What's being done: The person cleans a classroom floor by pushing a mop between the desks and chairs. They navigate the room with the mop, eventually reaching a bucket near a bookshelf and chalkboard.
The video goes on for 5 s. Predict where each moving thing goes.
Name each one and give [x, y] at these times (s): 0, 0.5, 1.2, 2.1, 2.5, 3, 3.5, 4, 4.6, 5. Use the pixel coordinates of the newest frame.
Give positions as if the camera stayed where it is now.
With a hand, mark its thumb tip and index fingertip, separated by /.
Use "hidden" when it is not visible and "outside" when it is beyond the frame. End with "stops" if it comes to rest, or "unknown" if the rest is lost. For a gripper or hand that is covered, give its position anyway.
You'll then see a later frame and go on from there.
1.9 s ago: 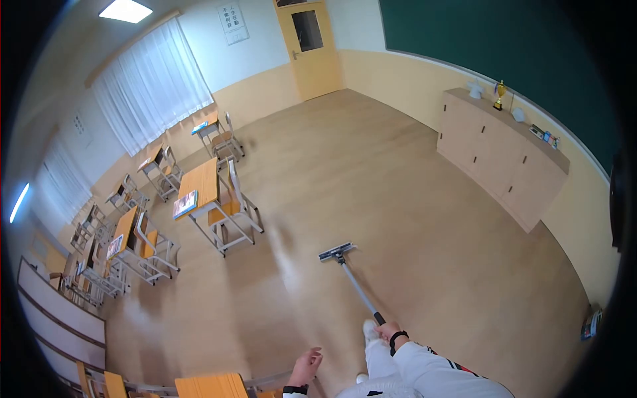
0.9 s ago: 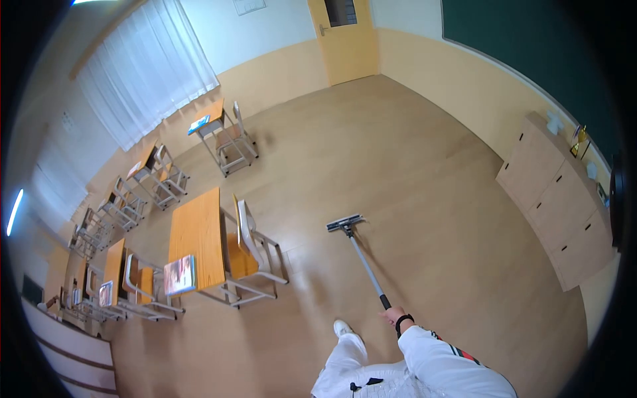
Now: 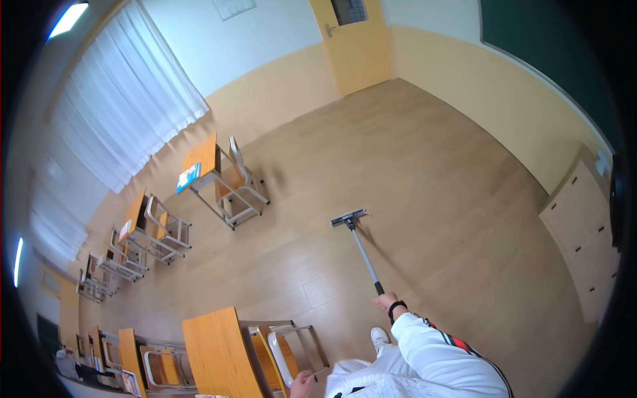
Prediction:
grey long-handled mop: [364, 255] [325, 184] [298, 124] [267, 86] [268, 80] [271, 72] [283, 69] [279, 102] [278, 123] [302, 107]
left hand: [315, 377]/[314, 373] [277, 295]/[280, 296] [268, 172]/[270, 175] [248, 118]/[249, 119] [251, 106]/[252, 106] [237, 124]/[238, 125] [262, 107]/[263, 107] [277, 92]/[277, 94] [268, 94]/[269, 96] [275, 92]/[276, 93]
right hand: [374, 301]/[380, 303] [328, 221]/[334, 223] [298, 141]/[301, 141] [264, 87]/[264, 88] [270, 79]/[267, 81] [273, 71]/[271, 72] [280, 69]/[278, 70] [251, 102]/[252, 104] [242, 127]/[243, 129] [273, 112]/[274, 114]

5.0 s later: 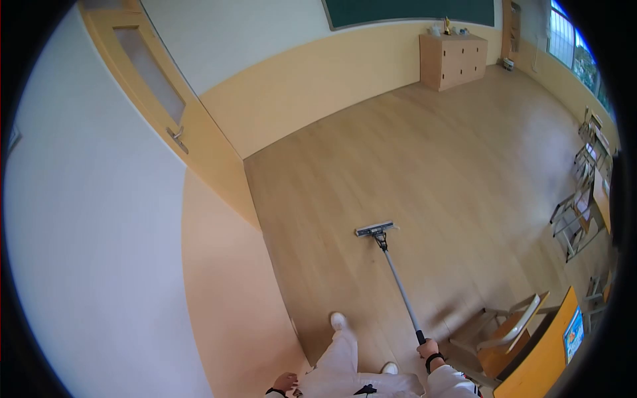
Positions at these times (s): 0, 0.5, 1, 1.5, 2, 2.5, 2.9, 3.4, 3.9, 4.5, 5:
grey long-handled mop: [398, 283] [362, 222] [348, 164] [314, 126] [312, 125] [354, 80] [376, 70] [402, 54] [433, 48] [452, 41] [464, 40]
left hand: [296, 377]/[297, 376] [256, 295]/[259, 297] [249, 225]/[252, 228] [285, 144]/[286, 149] [276, 144]/[271, 148] [331, 91]/[326, 91] [356, 79]/[352, 79] [385, 60]/[382, 60] [422, 52]/[420, 52] [444, 45]/[442, 44] [457, 42]/[455, 42]
right hand: [419, 349]/[422, 347] [374, 283]/[378, 283] [343, 205]/[347, 207] [284, 146]/[282, 150] [355, 168]/[355, 171] [379, 118]/[377, 120] [402, 106]/[402, 107] [402, 107]/[402, 110] [452, 85]/[452, 87] [469, 73]/[469, 74] [474, 69]/[473, 70]

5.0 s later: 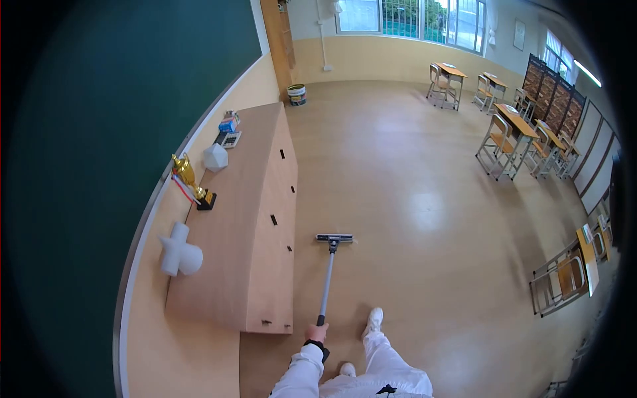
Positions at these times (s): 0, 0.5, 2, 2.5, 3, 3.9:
grey long-handled mop: [328, 279] [336, 205] [315, 105] [305, 96] [299, 90] [292, 80]
left hand: [327, 324]/[325, 331] [337, 241]/[335, 246] [317, 116]/[316, 116] [310, 104]/[309, 105] [302, 96]/[301, 97] [296, 86]/[295, 87]
right hand: [431, 392]/[430, 394] [412, 236]/[411, 239] [383, 115]/[383, 117] [363, 107]/[363, 108] [358, 100]/[359, 102] [343, 80]/[344, 82]

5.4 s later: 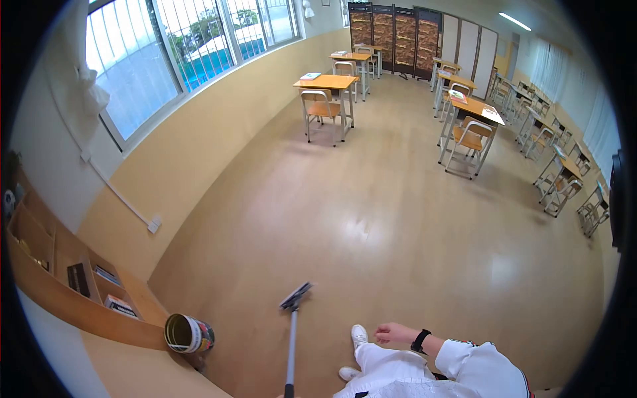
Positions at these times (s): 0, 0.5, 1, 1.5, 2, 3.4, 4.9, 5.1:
grey long-handled mop: [293, 343] [364, 248] [375, 235] [357, 245] [367, 253] [377, 212] [382, 110] [380, 100]
left hand: [301, 390]/[298, 393] [358, 292]/[354, 296] [383, 271]/[379, 277] [362, 289]/[361, 292] [368, 296]/[369, 299] [272, 257]/[272, 260] [325, 133]/[325, 136] [326, 118]/[326, 120]
right hand: [375, 330]/[372, 332] [517, 206]/[506, 211] [479, 202]/[479, 188] [323, 323]/[310, 300] [397, 258]/[388, 252] [377, 255]/[380, 258] [379, 124]/[380, 124] [377, 111]/[378, 111]

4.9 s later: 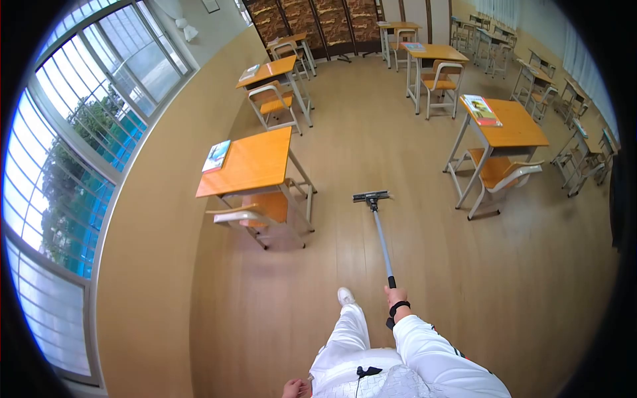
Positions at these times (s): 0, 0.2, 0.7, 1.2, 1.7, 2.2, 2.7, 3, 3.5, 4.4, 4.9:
grey long-handled mop: [382, 240] [370, 212] [353, 170] [368, 121] [379, 125] [382, 153] [401, 230] [402, 285] [401, 282] [411, 257] [392, 176]
left hand: [301, 379]/[304, 380] [286, 337]/[288, 339] [277, 261]/[279, 262] [286, 229]/[287, 234] [306, 169]/[307, 172] [305, 157]/[306, 159] [306, 214]/[306, 217] [308, 220]/[309, 222] [269, 293]/[270, 297] [319, 238]/[321, 239] [298, 235]/[300, 239]
right hand: [387, 287]/[390, 291] [375, 255]/[378, 258] [350, 209]/[353, 211] [375, 146]/[378, 148] [393, 152]/[397, 155] [392, 190]/[399, 198] [410, 296]/[413, 304] [400, 365]/[406, 371] [414, 360]/[419, 362] [428, 325]/[432, 327] [415, 224]/[421, 226]

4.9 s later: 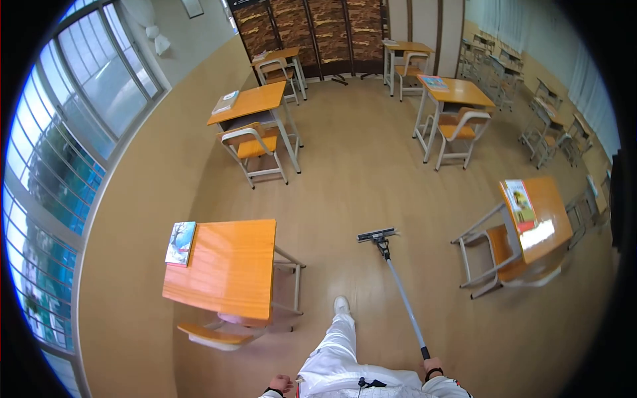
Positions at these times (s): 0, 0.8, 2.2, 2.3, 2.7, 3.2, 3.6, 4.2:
grey long-handled mop: [404, 297] [377, 177] [360, 86] [361, 82] [367, 71] [368, 70] [366, 63] [348, 59]
left hand: [289, 376]/[291, 378] [297, 235]/[296, 236] [326, 87]/[326, 90] [327, 93]/[326, 96] [340, 84]/[340, 88] [347, 76]/[347, 79] [348, 60]/[348, 63] [370, 63]/[371, 66]
right hand: [422, 364]/[429, 365] [398, 219]/[405, 224] [379, 94]/[385, 97] [381, 90]/[386, 92] [392, 73]/[394, 73] [397, 63]/[399, 64] [394, 54]/[395, 54] [371, 54]/[371, 55]

